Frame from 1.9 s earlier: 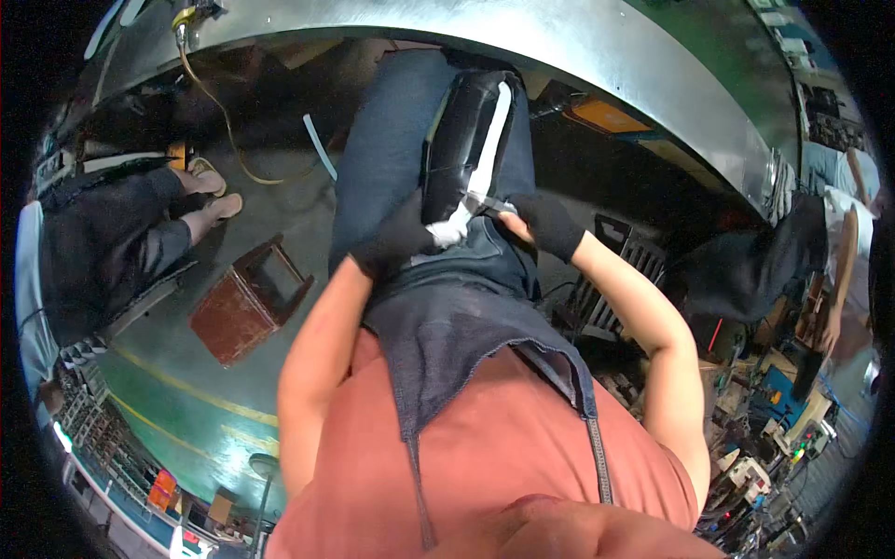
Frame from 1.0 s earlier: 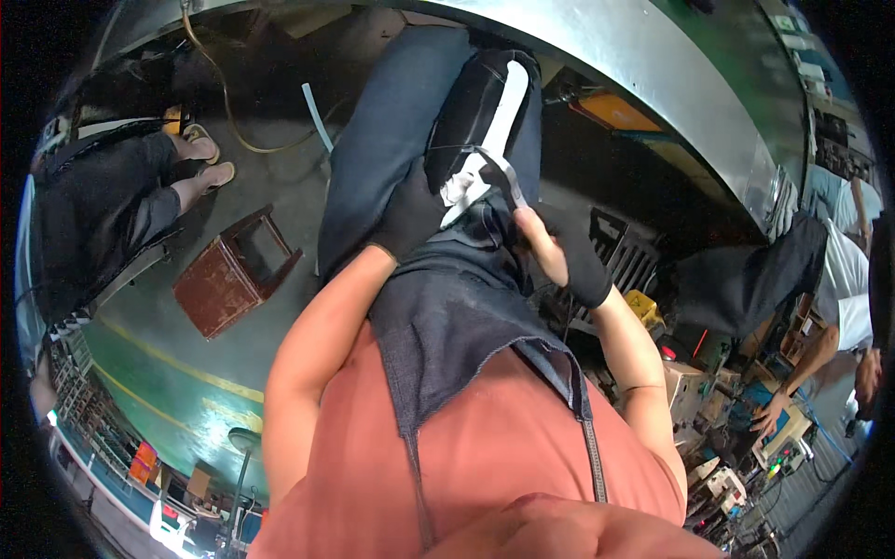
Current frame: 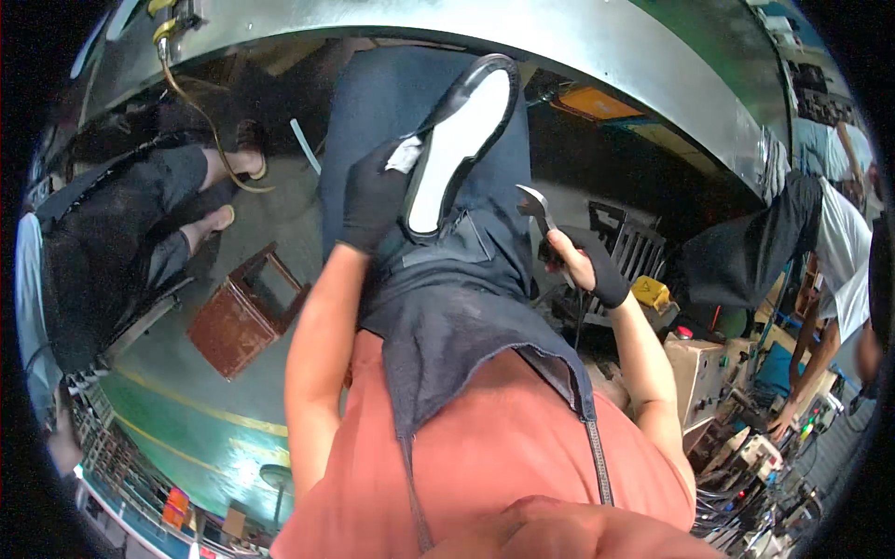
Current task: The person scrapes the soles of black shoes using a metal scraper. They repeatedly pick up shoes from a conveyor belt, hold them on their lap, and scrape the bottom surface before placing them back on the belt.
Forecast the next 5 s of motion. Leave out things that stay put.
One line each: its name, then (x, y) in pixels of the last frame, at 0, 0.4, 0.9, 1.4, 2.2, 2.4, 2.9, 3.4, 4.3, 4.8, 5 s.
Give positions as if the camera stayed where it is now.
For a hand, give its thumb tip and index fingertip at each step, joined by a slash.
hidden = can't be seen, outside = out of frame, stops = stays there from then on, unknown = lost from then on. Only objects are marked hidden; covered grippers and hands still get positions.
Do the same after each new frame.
metal scraper tool (lasting pliers): (543, 221) (472, 178) (447, 227) (501, 142) (483, 181) (490, 151) (483, 150) (535, 122) (484, 181) (486, 134) (486, 134)
black shoe with white sole: (459, 145) (473, 138) (443, 114) (483, 135) (470, 130) (470, 138) (473, 139) (468, 143) outside hidden hidden
left hand: (418, 153)/(424, 149) (455, 201)/(415, 152) (427, 146)/(401, 117) (485, 176)/(443, 101) (476, 147)/(451, 99) (477, 175)/(453, 118) (470, 175)/(466, 148) (465, 122)/(444, 107) outside outside outside
right hand: (553, 227)/(548, 248) (488, 190)/(515, 187) (471, 233)/(487, 221) (522, 163)/(530, 174) (510, 209)/(538, 190) (503, 175)/(531, 172) (495, 171)/(515, 164) (551, 168)/(536, 177) (494, 181)/(469, 210) (493, 123)/(481, 135) (494, 117)/(480, 128)

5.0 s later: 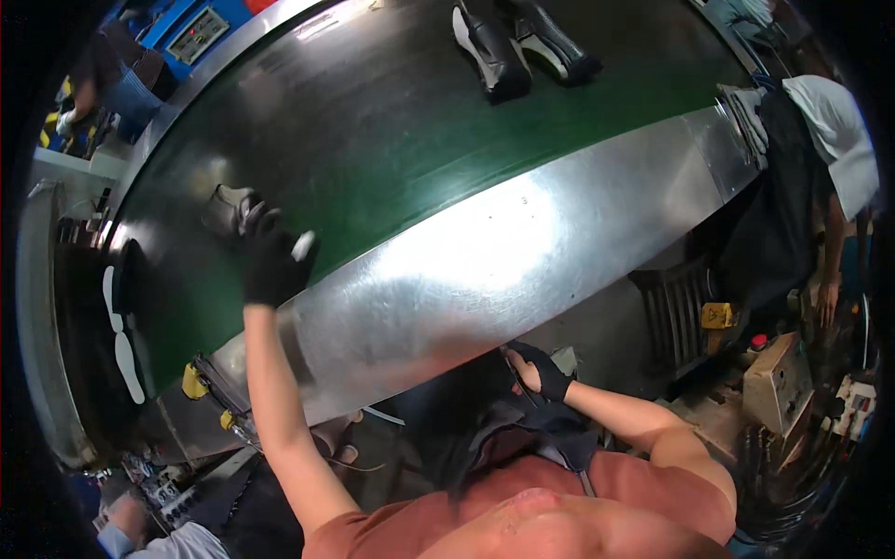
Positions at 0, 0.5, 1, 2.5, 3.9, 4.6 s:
metal scraper tool (lasting pliers): (513, 369) (514, 367) (512, 372) (499, 471) (563, 503) (566, 501)
black shoe with white sole: (235, 214) (283, 167) (312, 329) (470, 483) (524, 496) (525, 498)
left hand: (302, 233)/(286, 221) (314, 190)/(266, 176) (348, 391)/(358, 361) (439, 485)/(456, 442) (543, 504)/(533, 489) (488, 493)/(508, 463)
right hand: (510, 355)/(505, 361) (514, 362)/(510, 359) (516, 371)/(512, 383) (514, 484)/(513, 475) (564, 506)/(561, 487) (561, 503)/(555, 478)

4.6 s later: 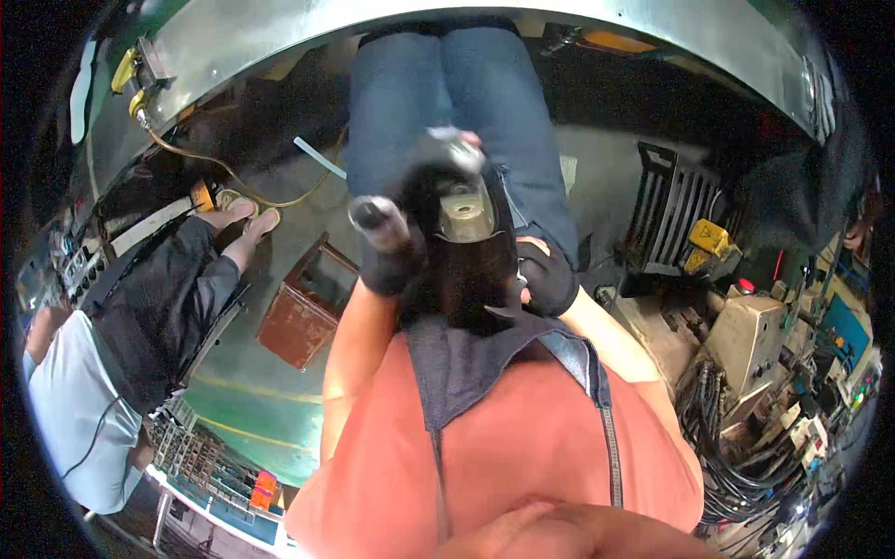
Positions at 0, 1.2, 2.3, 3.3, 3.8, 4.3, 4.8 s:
metal scraper tool (lasting pliers): (512, 305) (531, 120) (518, 161) (546, 172) (552, 208) (612, 172) (509, 185)
black shoe with white sole: (470, 238) (496, 112) (505, 105) (521, 106) (528, 110) (411, 158) (507, 120)
left hand: (420, 171)/(469, 155) (488, 101)/(451, 80) (486, 171)/(444, 151) (511, 202)/(441, 162) (497, 202)/(434, 165) (397, 165)/(350, 113) (485, 189)/(450, 147)
right hand: (505, 303)/(507, 264) (554, 131)/(569, 152) (549, 203)/(568, 213) (547, 208)/(548, 214) (535, 218)/(534, 221) (616, 210)/(610, 227) (537, 207)/(564, 198)

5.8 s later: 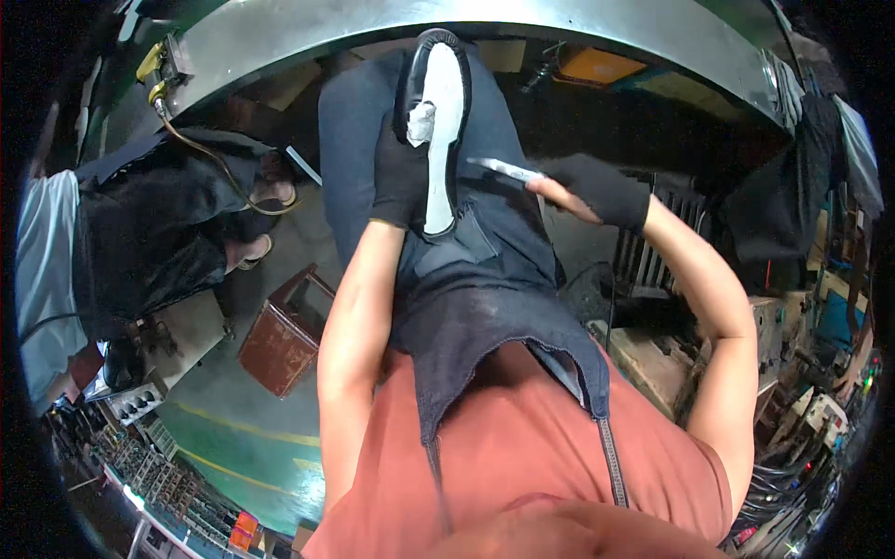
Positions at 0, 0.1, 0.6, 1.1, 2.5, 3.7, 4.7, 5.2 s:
metal scraper tool (lasting pliers): (509, 170) (441, 174) (496, 118) (478, 101) (467, 148) (472, 164) (469, 128) (466, 140)
black shoe with white sole: (436, 133) (433, 126) (453, 127) (447, 127) outside stops
left hand: (434, 128)/(421, 108) (425, 139)/(403, 112) (454, 142)/(430, 105) (471, 141)/(444, 96) (370, 134)/(393, 138) (385, 11)/outside outside (294, 8)/(329, 3)
right hand: (525, 190)/(538, 193) (480, 199)/(500, 183) (513, 141)/(535, 155) (500, 112)/(492, 132) (469, 128)/(456, 146) (471, 145)/(460, 179) (470, 113)/(460, 151) (467, 120)/(453, 150)

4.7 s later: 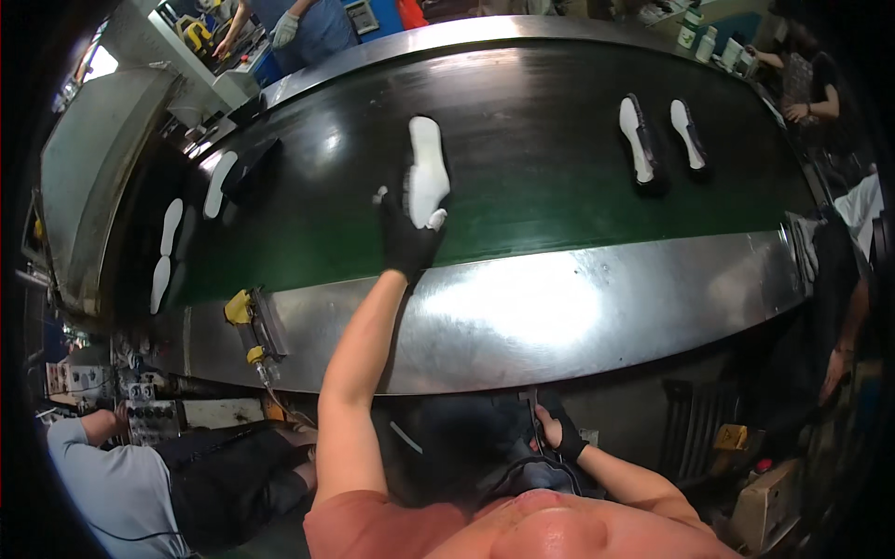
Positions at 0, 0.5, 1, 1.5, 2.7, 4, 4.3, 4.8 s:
metal scraper tool (lasting pliers): (537, 419) (535, 436) (524, 482) (547, 496) (523, 481) (562, 554) outside (562, 462)
black shoe with white sole: (425, 172) (411, 323) (500, 524) (511, 528) (503, 499) (526, 530) (510, 540) (532, 471)
left hand: (438, 210)/(392, 190) (403, 378)/(427, 357) (513, 540)/(491, 487) (508, 489)/(512, 472) (472, 454)/(508, 440) (509, 484)/(526, 475) (488, 488)/(511, 487) (511, 474)/(507, 444)
right hand: (538, 408)/(530, 438) (537, 423)/(524, 439) (533, 506)/(539, 504) (549, 519)/(540, 523) (526, 499)/(517, 507) outside/(561, 535) outside/(550, 540) (573, 464)/(556, 479)

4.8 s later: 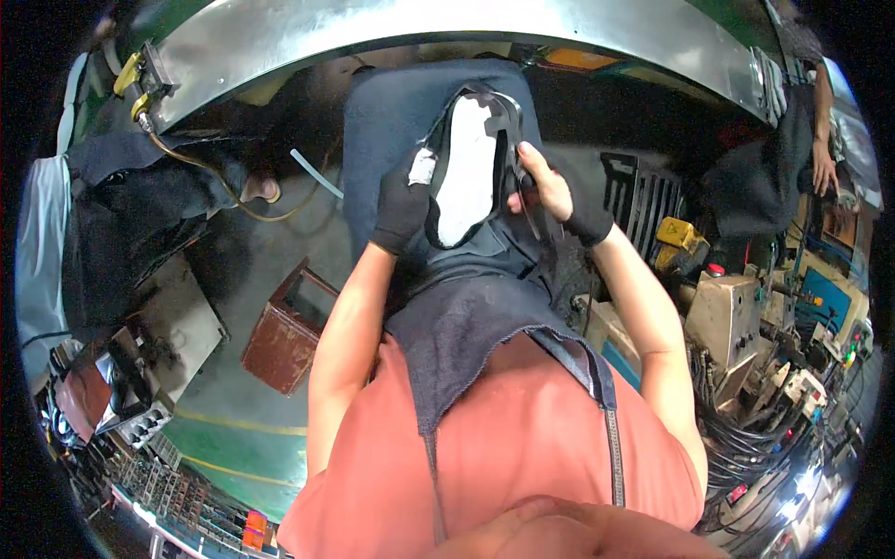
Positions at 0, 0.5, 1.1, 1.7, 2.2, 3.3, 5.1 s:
metal scraper tool (lasting pliers): (509, 144) (511, 164) (481, 173) (516, 190) (496, 185) (495, 189) (451, 256)
black shoe with white sole: (468, 168) (486, 152) (464, 162) (467, 160) (468, 164) (469, 162) (438, 144)
left hand: (441, 179)/(433, 142) (480, 180)/(450, 140) (465, 193)/(424, 140) (458, 209)/(431, 190) (473, 236)/(417, 192) (461, 230)/(419, 189) (418, 172)/(403, 147)
right hand: (525, 143)/(502, 175) (526, 178)/(544, 172) (506, 201)/(515, 197) (535, 215)/(549, 217) (502, 209)/(505, 216) (506, 223)/(515, 231) (482, 244)/(490, 228)

